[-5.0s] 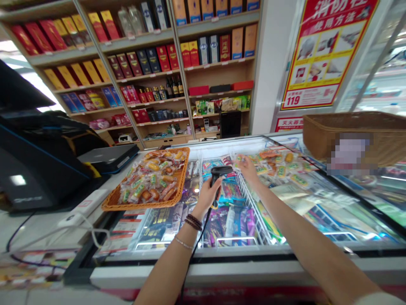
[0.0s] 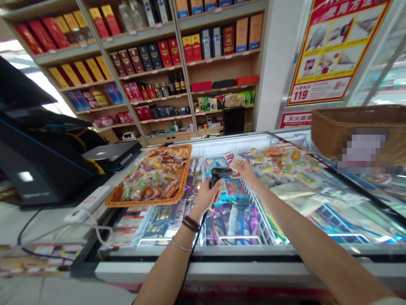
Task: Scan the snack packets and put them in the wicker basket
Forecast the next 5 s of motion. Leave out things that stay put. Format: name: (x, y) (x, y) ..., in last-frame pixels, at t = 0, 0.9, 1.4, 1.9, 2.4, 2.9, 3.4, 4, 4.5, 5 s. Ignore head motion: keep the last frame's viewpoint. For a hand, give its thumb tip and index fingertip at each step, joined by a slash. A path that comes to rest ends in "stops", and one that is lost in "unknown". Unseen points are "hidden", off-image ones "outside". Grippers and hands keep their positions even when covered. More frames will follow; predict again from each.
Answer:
black handheld barcode scanner: (219, 174) (221, 174) (222, 175) (212, 163) (165, 155) (140, 171) (139, 171) (190, 158) (220, 166) (221, 167)
small clear snack packet with green label: (235, 161) (235, 162) (235, 162) (265, 149) hidden hidden hidden hidden hidden hidden
clear packet with brown snack: hidden hidden hidden hidden hidden hidden (167, 171) (224, 164) (234, 162) (234, 165)
left hand: (225, 178)/(217, 188) (227, 183)/(217, 189) (226, 185)/(217, 191) (217, 166)/(214, 178) (169, 154)/(175, 168) (141, 170)/(149, 181) (141, 169)/(149, 181) (196, 158)/(194, 170) (226, 170)/(221, 177) (229, 173)/(223, 180)

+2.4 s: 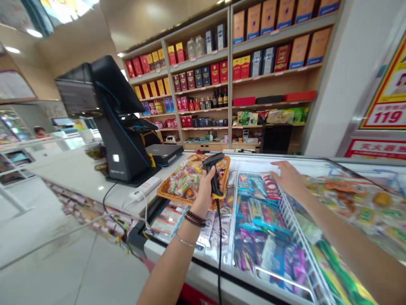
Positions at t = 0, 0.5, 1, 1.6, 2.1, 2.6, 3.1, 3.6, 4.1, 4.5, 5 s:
black handheld barcode scanner: (212, 162) (186, 170) (185, 171) (234, 170) (264, 185) (266, 187) (264, 186) (266, 186) stops
clear packet with brown snack: hidden hidden (205, 177) (266, 183) (279, 185) (279, 187) (279, 187) (279, 187) (282, 187) stops
left hand: (217, 162)/(217, 175) (188, 170)/(190, 182) (188, 169)/(190, 181) (241, 171)/(235, 182) (273, 192)/(262, 198) (277, 195)/(265, 201) (273, 192)/(261, 200) (275, 194)/(264, 202) (278, 197)/(265, 202) stops

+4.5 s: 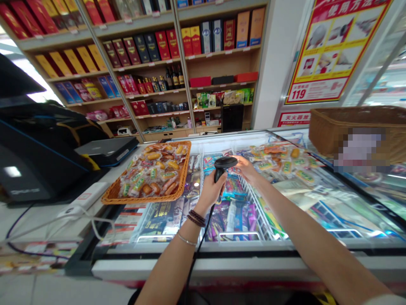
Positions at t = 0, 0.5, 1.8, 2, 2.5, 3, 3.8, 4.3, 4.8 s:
black handheld barcode scanner: (223, 164) (223, 163) (204, 156) (174, 151) (134, 165) (187, 154) (218, 164) (221, 165) (215, 161)
small clear snack packet with green label: hidden hidden hidden hidden (169, 165) (217, 165) (235, 161) (236, 161) (240, 157)
left hand: (231, 170)/(223, 179) (230, 171)/(222, 178) (212, 158)/(209, 171) (181, 153)/(180, 165) (140, 166)/(144, 178) (195, 157)/(193, 169) (225, 169)/(218, 177) (228, 170)/(221, 179) (222, 165)/(217, 175)
right hand: (227, 163)/(228, 158) (227, 162)/(229, 159) (248, 144)/(248, 132) (215, 145)/(211, 136) (172, 170)/(169, 167) (209, 160)/(216, 162) (225, 162)/(228, 160) (224, 162)/(227, 159) (235, 157)/(238, 150)

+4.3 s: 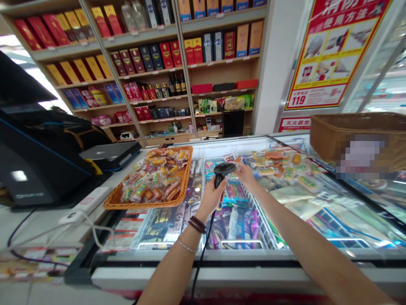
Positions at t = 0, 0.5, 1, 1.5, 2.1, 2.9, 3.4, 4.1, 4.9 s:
black handheld barcode scanner: (223, 170) (217, 166) (170, 156) (146, 169) (149, 165) (220, 170) (230, 169) (229, 169) (208, 160)
small clear packet with orange snack: hidden hidden hidden (182, 158) (196, 168) (240, 166) (242, 168) (242, 168) hidden
left hand: (230, 176)/(222, 185) (224, 171)/(218, 180) (179, 158)/(177, 171) (150, 167)/(154, 181) (157, 164)/(157, 177) (228, 173)/(222, 182) (237, 177)/(230, 182) (236, 175)/(228, 184) (215, 166)/(211, 175)
right hand: (226, 168)/(228, 164) (237, 163)/(239, 156) (216, 149)/(213, 141) (183, 165)/(178, 157) (190, 167)/(193, 169) (231, 165)/(234, 166) (230, 166)/(233, 166) (229, 168)/(231, 166) (244, 156)/(248, 144)

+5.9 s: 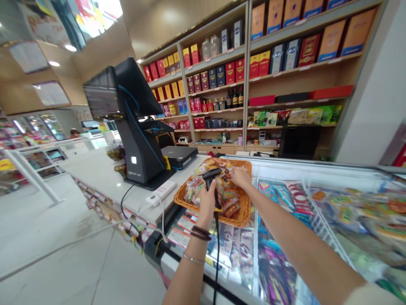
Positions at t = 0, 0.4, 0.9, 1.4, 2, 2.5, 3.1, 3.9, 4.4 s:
black handheld barcode scanner: (211, 175) (212, 174) (295, 189) (300, 204) (308, 207) (308, 207) (307, 207) (310, 210) (339, 198)
clear packet with reddish snack: (231, 173) (243, 177) (320, 199) (318, 202) (319, 198) (319, 198) (318, 197) (318, 196) (370, 201)
left hand: (216, 174)/(214, 188) (221, 173)/(215, 185) (311, 196)/(296, 206) (316, 214)/(298, 222) (327, 221)/(305, 226) (325, 221)/(304, 225) (322, 223)/(302, 226) (323, 226)/(302, 227) (366, 213)/(333, 217)
right hand: (230, 180)/(230, 177) (234, 177)/(238, 175) (311, 196)/(305, 198) (308, 199)/(304, 197) (303, 199)/(304, 197) unknown

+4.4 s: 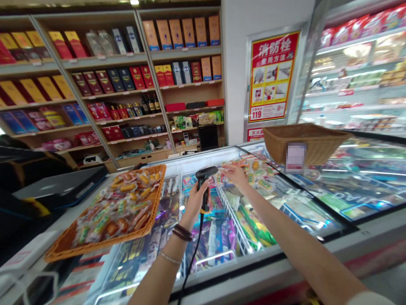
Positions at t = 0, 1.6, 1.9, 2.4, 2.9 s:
black handheld barcode scanner: (205, 175) (98, 207) (101, 204) (186, 182) (195, 191)
small clear pastry packet: hidden (144, 195) (149, 186) (205, 181) (212, 177)
left hand: (212, 179)/(207, 187) (105, 204)/(110, 218) (112, 198)/(113, 214) (193, 184)/(191, 194) (199, 195)/(196, 208)
right hand: (218, 170)/(220, 169) (149, 198)/(144, 201) (148, 191)/(142, 188) (201, 182)/(203, 177) (206, 173)/(207, 172)

